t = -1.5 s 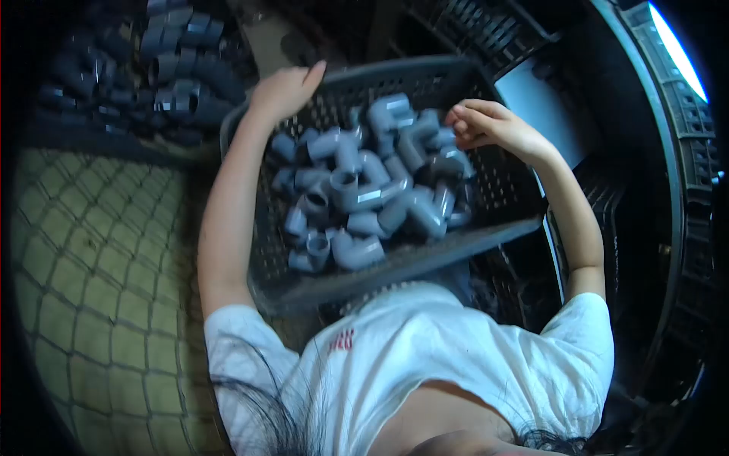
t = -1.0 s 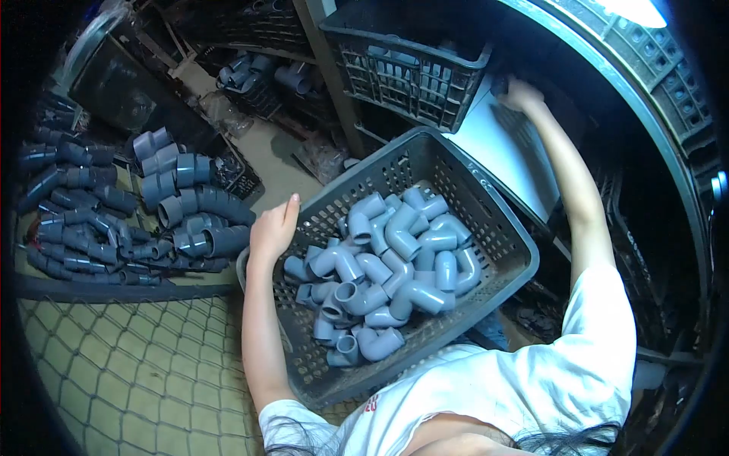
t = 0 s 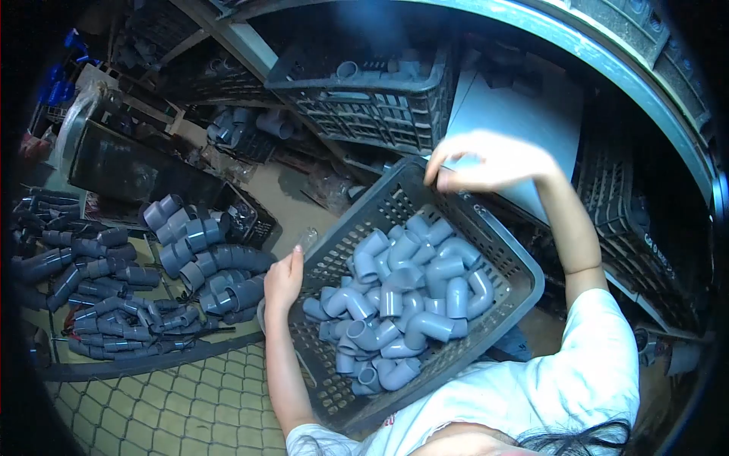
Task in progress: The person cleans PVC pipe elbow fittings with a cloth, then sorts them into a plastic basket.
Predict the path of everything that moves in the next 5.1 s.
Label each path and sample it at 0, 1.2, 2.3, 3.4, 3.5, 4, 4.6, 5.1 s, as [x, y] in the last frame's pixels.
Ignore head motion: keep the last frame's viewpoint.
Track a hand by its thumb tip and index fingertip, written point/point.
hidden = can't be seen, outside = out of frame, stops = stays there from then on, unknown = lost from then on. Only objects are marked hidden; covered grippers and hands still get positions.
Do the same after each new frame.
dark perforated plastic basket of PVC elbows: [401, 294] [398, 298] [403, 296] [391, 303] [390, 304] [391, 313] [404, 309] [397, 309]
gray PVC elbow fitting: hidden [498, 55] [386, 306] stops
gray PVC elbow fitting: hidden hidden hidden [472, 114] [464, 116] [383, 256] [406, 262] [406, 262]
left hand: [298, 248]/[299, 262] [298, 248]/[300, 257] [298, 246]/[299, 259] [292, 258]/[295, 266] stops
right hand: [446, 185]/[435, 180] [502, 62]/[520, 52] [480, 67]/[488, 46] [476, 140]/[479, 113] [470, 137]/[475, 113] [405, 333]/[373, 292] [466, 238]/[455, 187] [516, 89]/[530, 78]

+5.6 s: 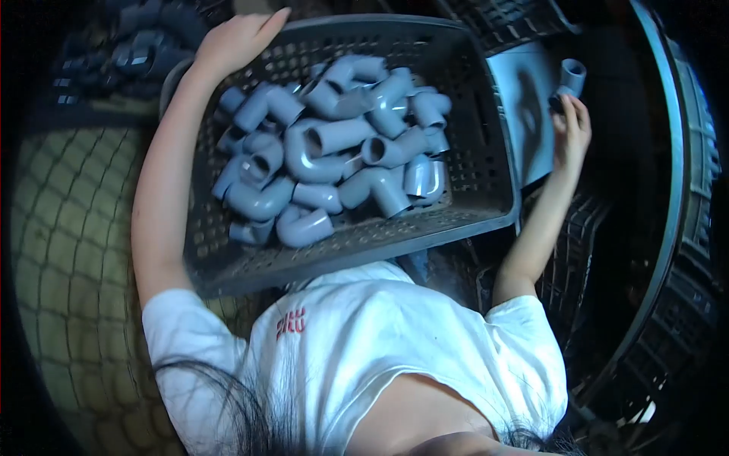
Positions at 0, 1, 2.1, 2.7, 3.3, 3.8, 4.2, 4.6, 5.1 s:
dark perforated plastic basket of PVC elbows: [342, 150] [343, 148] [334, 143] [351, 142] [437, 132] [445, 119] [447, 118] [448, 121] [477, 143]
gray PVC elbow fitting: [569, 82] [508, 61] stops
left hand: [283, 20]/[268, 26] [283, 14]/[266, 35] [213, 35]/[207, 23] [191, 174]/[200, 114] [236, 89]/[243, 26] [268, 88]/[260, 24] [297, 98]/[282, 26] [285, 89]/[261, 34] [384, 159]/[383, 96]
right hand: [563, 101]/[564, 98] [551, 47]/[566, 48] [509, 180]/[513, 162] [525, 217]/[526, 187] [596, 262]/[605, 228] [610, 221]/[610, 182] [607, 215]/[610, 199] [539, 251]/[565, 239] [553, 257]/[555, 225]

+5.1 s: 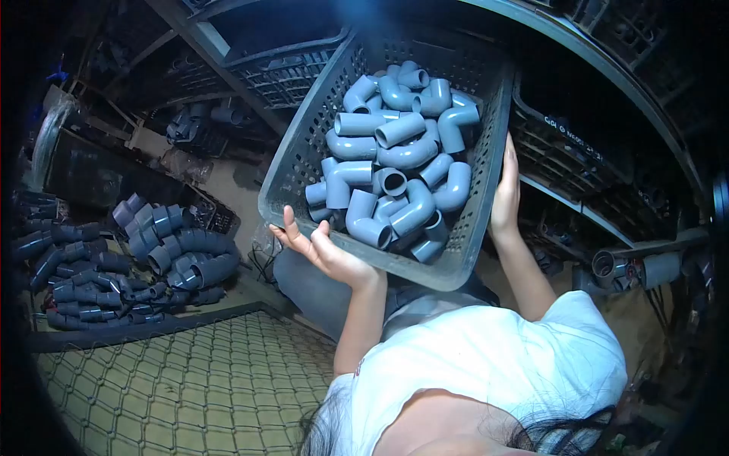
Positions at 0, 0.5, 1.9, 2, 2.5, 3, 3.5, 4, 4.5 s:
dark perforated plastic basket of PVC elbows: [396, 157] [408, 125] [427, 80] stops
left hand: [313, 228]/[288, 204] [351, 171]/[326, 154] [331, 29]/[331, 46] [329, 34]/[327, 52] [322, 46]/[318, 63] [333, 53]/[323, 57] [335, 60]/[329, 53] stops
right hand: [506, 157]/[495, 135] [505, 210]/[505, 166] [426, 87]/[449, 77] [425, 88]/[451, 79] [423, 96]/[445, 90] [466, 105]/[484, 84] unknown

